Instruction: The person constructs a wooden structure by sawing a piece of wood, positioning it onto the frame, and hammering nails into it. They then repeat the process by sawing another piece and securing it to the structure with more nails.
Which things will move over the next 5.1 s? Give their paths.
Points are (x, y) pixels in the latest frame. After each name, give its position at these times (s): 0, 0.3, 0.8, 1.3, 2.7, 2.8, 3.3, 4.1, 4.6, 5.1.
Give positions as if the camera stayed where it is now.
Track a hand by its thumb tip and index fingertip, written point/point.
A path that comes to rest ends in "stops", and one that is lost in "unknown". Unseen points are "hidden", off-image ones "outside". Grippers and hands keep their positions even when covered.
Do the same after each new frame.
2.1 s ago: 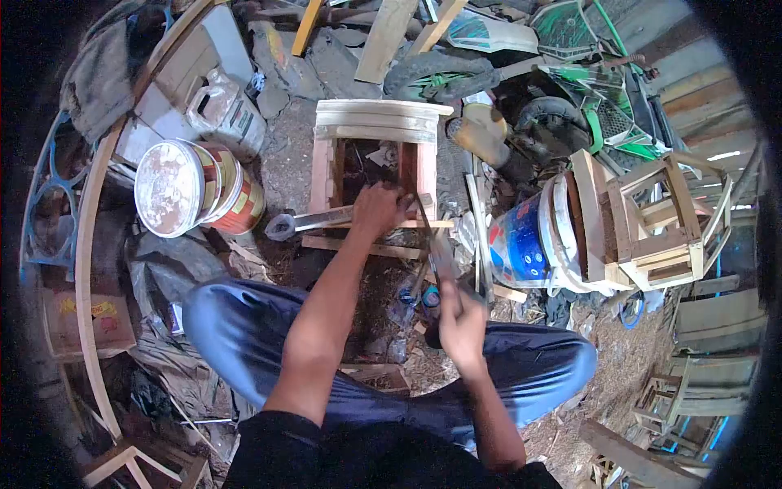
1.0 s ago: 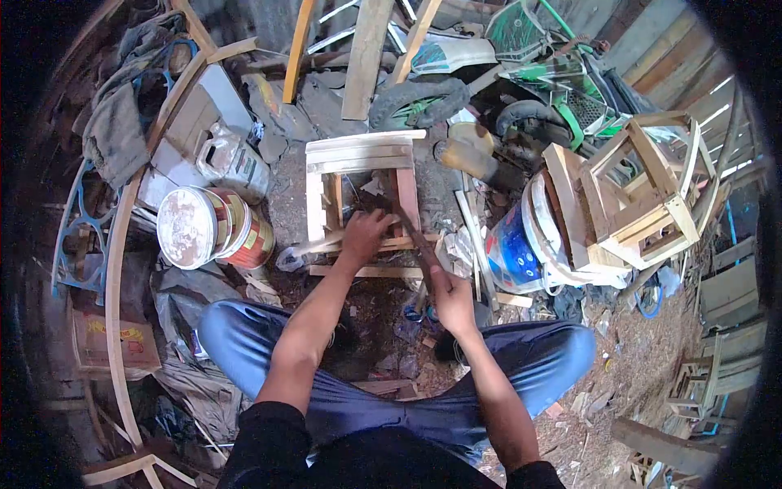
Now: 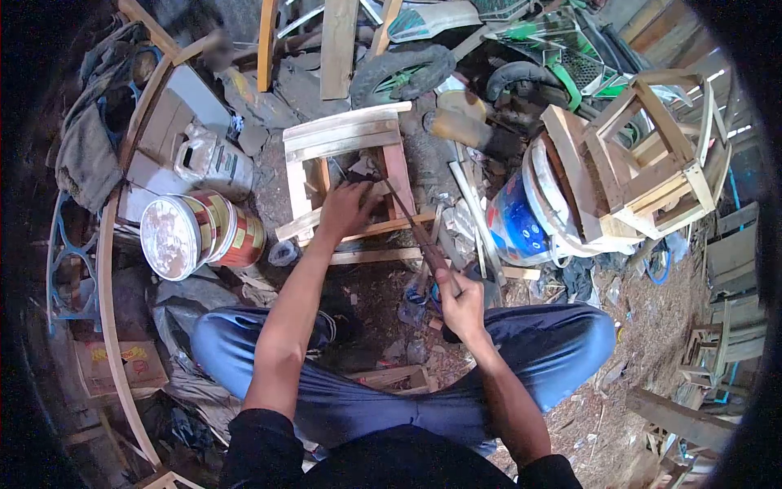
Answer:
hand saw: (423, 240) (419, 242) (417, 244) (417, 257) (385, 198) (382, 194) (394, 187) (397, 249) (418, 249) (451, 226)
short wooden slat: (320, 219) (320, 217) (320, 217) (325, 217) (325, 219) (324, 219) (329, 221) (336, 218) (334, 236) (345, 228)
left hand: (377, 201)/(366, 184) (376, 197)/(366, 183) (378, 199)/(372, 193) (380, 204)/(369, 197) (354, 192)/(351, 192) (352, 193)/(350, 192) (355, 194)/(349, 191) (354, 192)/(350, 195) (377, 229)/(378, 202) (391, 213)/(389, 197)
right hand: (441, 271)/(444, 288) (435, 269)/(439, 287) (433, 271)/(440, 296) (432, 290)/(438, 311) (398, 179)/(417, 210) (388, 167)/(409, 197) (397, 158)/(424, 186) (396, 278)/(401, 272) (418, 269)/(427, 271) (455, 269)/(452, 276)

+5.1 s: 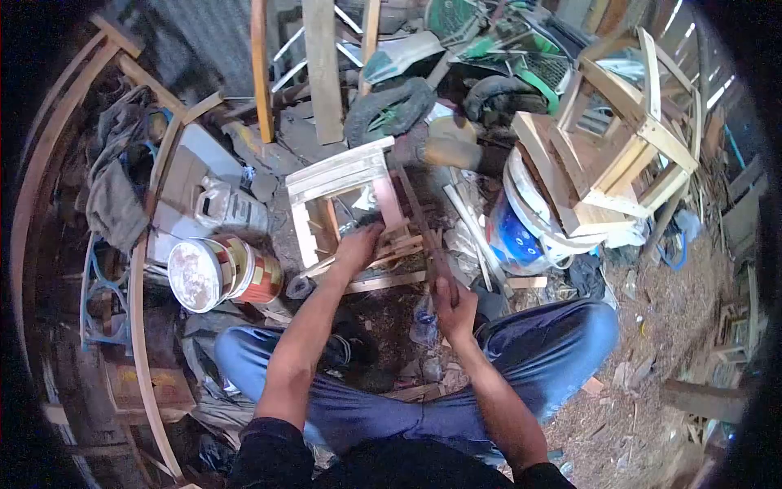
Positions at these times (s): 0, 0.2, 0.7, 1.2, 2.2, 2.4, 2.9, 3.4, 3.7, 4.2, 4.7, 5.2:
hand saw: (431, 242) (430, 251) (408, 255) (411, 259) (427, 253) (428, 247) (424, 242) (439, 285) (444, 292) (434, 261) (420, 244) (412, 223)
left hand: (383, 239)/(381, 225) (387, 249)/(385, 237) (383, 248)/(378, 237) (388, 245)/(376, 237) (404, 225)/(378, 214) (407, 225)/(377, 212) (411, 227)/(384, 217) (410, 224)/(384, 217) stops
right hand: (439, 280)/(440, 288) (440, 284)/(443, 291) (425, 281)/(429, 297) (423, 285)/(426, 294) (437, 275)/(441, 293) (435, 266)/(438, 285) (431, 261)/(433, 270) (441, 293)/(437, 297) (448, 306)/(445, 318) (450, 287)/(453, 304) (435, 265)/(446, 284) (419, 225)/(427, 239)

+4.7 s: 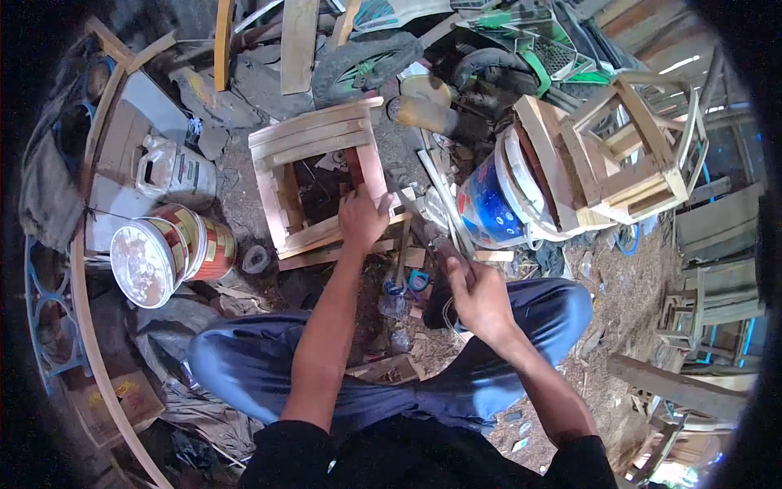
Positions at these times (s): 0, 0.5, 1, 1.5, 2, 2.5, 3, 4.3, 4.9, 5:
hand saw: (433, 235) (405, 198) (418, 223) (438, 237) (433, 246) (432, 189) (435, 195) hidden (447, 226) (447, 226)
short wooden slat: (335, 226) (333, 229) (330, 225) (332, 223) (334, 226) (336, 234) (336, 225) (310, 158) stops
left hand: (390, 196)/(366, 194) (390, 195)/(366, 193) (388, 195)/(361, 190) (387, 198)/(363, 194) (389, 197)/(364, 196) (386, 196)/(365, 195) (364, 214)/(361, 198) (251, 173)/(253, 171) (256, 180)/(253, 180) (256, 179)/(254, 179)
right hand: (453, 262)/(457, 280) (420, 207)/(424, 221) (437, 216)/(427, 242) (465, 270)/(464, 279) (457, 254)/(459, 272) (451, 196)/(455, 216) (449, 213)/(449, 199) (373, 149)/(369, 137) (375, 149)/(375, 144) (375, 152)/(375, 146)

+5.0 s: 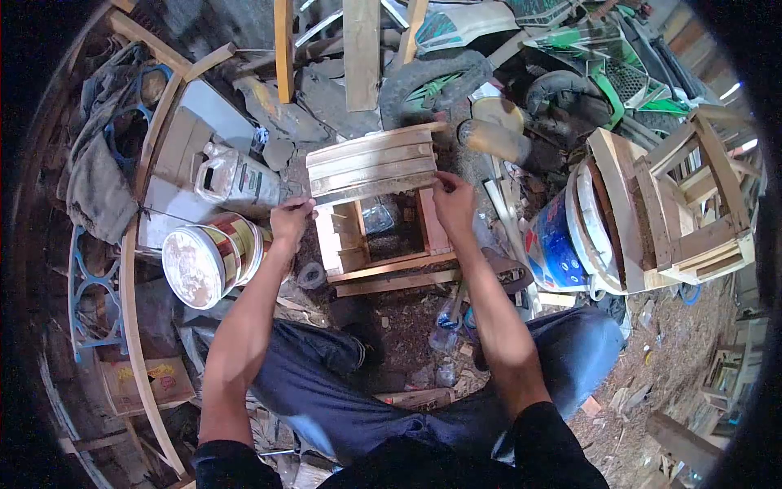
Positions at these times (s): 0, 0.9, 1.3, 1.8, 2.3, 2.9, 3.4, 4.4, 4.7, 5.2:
hand saw: (508, 270) (508, 270) (496, 252) (483, 234) (487, 262) (487, 262) (487, 262) (487, 262) (487, 262) hidden
wooden-handled hammer: (459, 300) (459, 300) (459, 300) (459, 300) (463, 310) (424, 212) (310, 272) (294, 266) stops
left hand: (314, 201)/(312, 201) (314, 195)/(312, 196) (312, 200)/(310, 201) (472, 309)/(480, 292) (486, 284)/(486, 275) (251, 269)/(254, 264) (311, 277)/(310, 277) (297, 276)/(300, 275) stops
right hand: (439, 184)/(439, 177) (435, 184)/(438, 169) (436, 190)/(440, 174) (495, 255)/(490, 256) (474, 264)/(478, 263) (414, 228)/(425, 218) (313, 287)/(317, 280) (299, 279)/(300, 272) (301, 279)/(304, 272) (294, 280)/(299, 274)

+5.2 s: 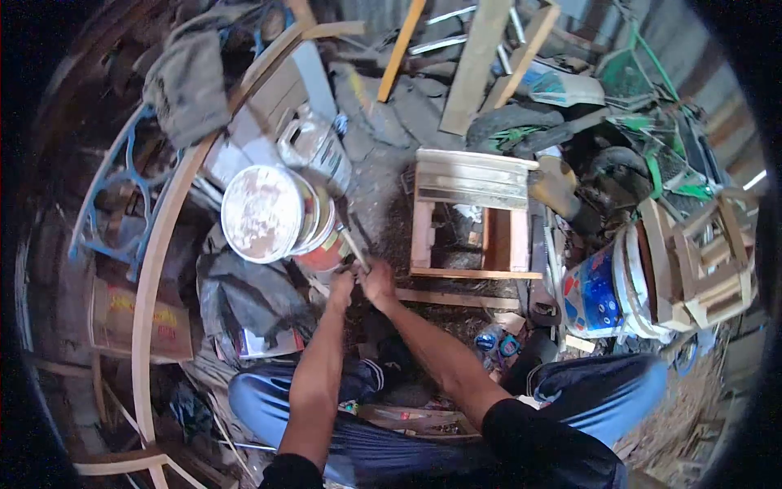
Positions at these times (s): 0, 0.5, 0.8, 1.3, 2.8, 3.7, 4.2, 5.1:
wooden-handled hammer: (358, 252) (394, 242) (577, 244) (574, 259) (535, 215) (537, 221) stops
left hand: (355, 266)/(356, 268) (365, 247)/(370, 249) (506, 216)/(497, 212) (521, 195)/(523, 193) (414, 189)/(411, 191) (413, 189)/(413, 194) (408, 191)/(412, 192) (414, 191)/(413, 196)
right hand: (358, 266)/(364, 262) (398, 261)/(404, 251) (569, 247)/(574, 241) (570, 260)/(569, 259) (524, 213)/(532, 203) stops

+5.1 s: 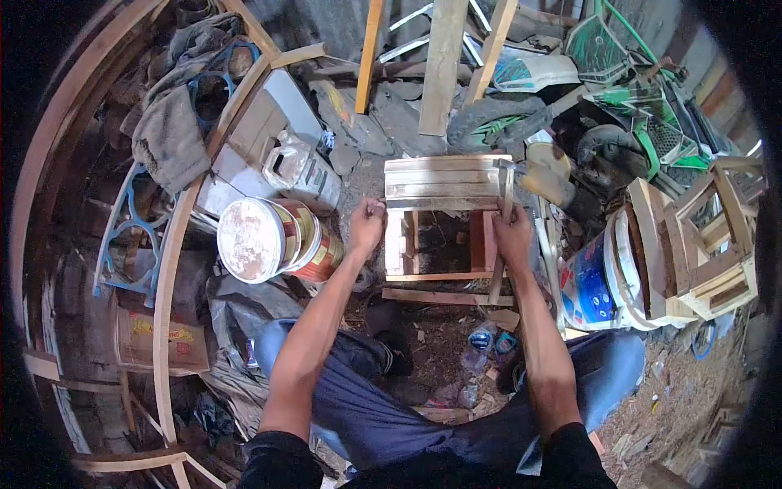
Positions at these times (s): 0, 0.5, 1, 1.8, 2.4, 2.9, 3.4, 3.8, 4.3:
short wooden slat: (441, 204) (441, 204) (441, 204) (440, 204) (443, 204) (445, 204) (449, 206) (450, 206) (472, 204)
wooden-handled hammer: (503, 220) (502, 220) (503, 218) (503, 221) (506, 221) (507, 220) (507, 221) (516, 222) (531, 228)
left hand: (382, 204)/(382, 208) (381, 203)/(378, 212) (381, 205)/(382, 207) (381, 206)/(382, 208) (384, 207)/(396, 209) (382, 200)/(381, 202) (379, 199)/(379, 200) (376, 196)/(375, 201) (480, 175)/(477, 176)
right hand: (497, 215)/(505, 205) (496, 215)/(504, 202) (494, 217)/(503, 204) (494, 217)/(503, 207) (501, 214)/(508, 207) (499, 218)/(506, 209) (500, 217)/(510, 209) (507, 216)/(516, 209) (528, 218)/(529, 218)

